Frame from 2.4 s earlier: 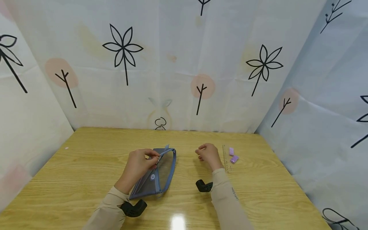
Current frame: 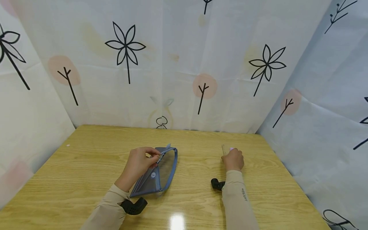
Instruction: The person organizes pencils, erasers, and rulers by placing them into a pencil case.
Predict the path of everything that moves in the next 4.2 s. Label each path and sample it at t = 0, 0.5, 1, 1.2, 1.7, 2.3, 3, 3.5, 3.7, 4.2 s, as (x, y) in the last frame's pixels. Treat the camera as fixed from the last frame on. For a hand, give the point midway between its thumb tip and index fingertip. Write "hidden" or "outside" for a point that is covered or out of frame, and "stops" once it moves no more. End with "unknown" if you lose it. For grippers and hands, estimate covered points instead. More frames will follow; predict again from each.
clear plastic ruler: (225, 153) (224, 154) (224, 156) (224, 157) (223, 157) (218, 158) (203, 157) (196, 157) (195, 156) (188, 157)
right hand: (227, 157) (227, 156) (227, 155) (227, 155) (227, 156) (220, 154) (205, 150) (198, 150) (197, 149) (189, 152)

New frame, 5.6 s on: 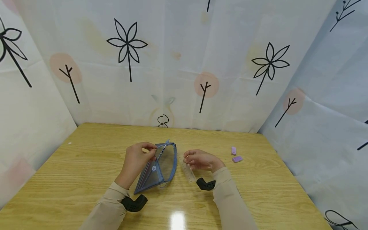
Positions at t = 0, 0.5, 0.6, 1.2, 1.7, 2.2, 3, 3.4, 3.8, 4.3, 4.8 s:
clear plastic ruler: (186, 167) (184, 169) (183, 169) (179, 169) (174, 168) (171, 167) (167, 166) (165, 165) (165, 165) hidden hidden
right hand: (184, 160) (181, 161) (181, 161) (178, 161) (176, 160) (173, 160) (167, 163) (166, 164) (165, 164) (173, 155) (213, 143)

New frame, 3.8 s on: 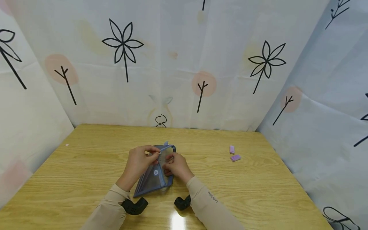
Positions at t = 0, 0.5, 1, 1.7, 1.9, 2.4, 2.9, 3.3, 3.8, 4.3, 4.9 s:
purple eraser: (235, 158) (235, 158) (235, 158) (236, 158) (236, 157) (236, 158) (237, 157) (237, 156) (235, 155) (233, 154) (227, 153)
right hand: (163, 164) (171, 155) (211, 142) (235, 155) (235, 157) (236, 159) (237, 159) (236, 158) (234, 157) (232, 155) (226, 154)

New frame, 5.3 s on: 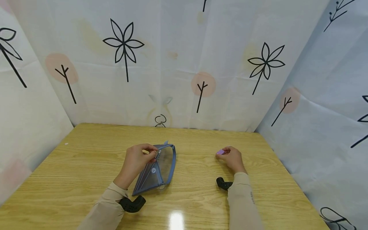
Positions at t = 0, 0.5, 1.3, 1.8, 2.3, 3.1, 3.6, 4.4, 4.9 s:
purple eraser: (220, 152) (210, 151) (197, 152) (192, 152) (186, 152) (176, 153) (172, 155) (163, 163) (161, 167)
right hand: (219, 154) (208, 153) (195, 154) (190, 154) (183, 155) (174, 156) (169, 157) (161, 166) (160, 170)

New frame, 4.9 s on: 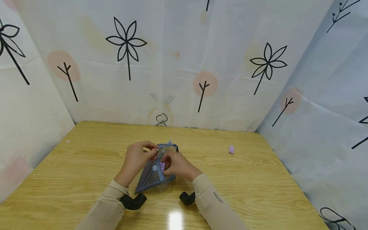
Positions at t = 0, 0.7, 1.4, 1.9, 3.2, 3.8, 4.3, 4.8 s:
purple eraser: (163, 166) (161, 171) stops
right hand: (161, 169) (162, 173) (163, 174) (163, 174) (207, 142) (230, 145) (231, 147) (232, 148)

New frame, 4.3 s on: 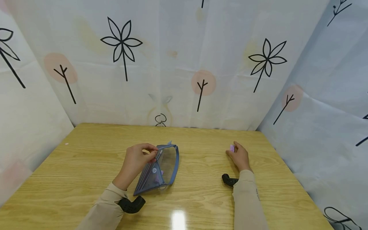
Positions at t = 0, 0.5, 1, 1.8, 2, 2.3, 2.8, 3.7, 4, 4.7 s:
purple eraser: (232, 148) (232, 148) (231, 149) (230, 147) (230, 146) (229, 144) (227, 141) (225, 137) (224, 137) (218, 137)
right hand: (231, 147) (232, 148) (231, 148) (228, 146) (228, 145) (227, 142) (226, 141) (222, 137) (221, 136) (215, 137)

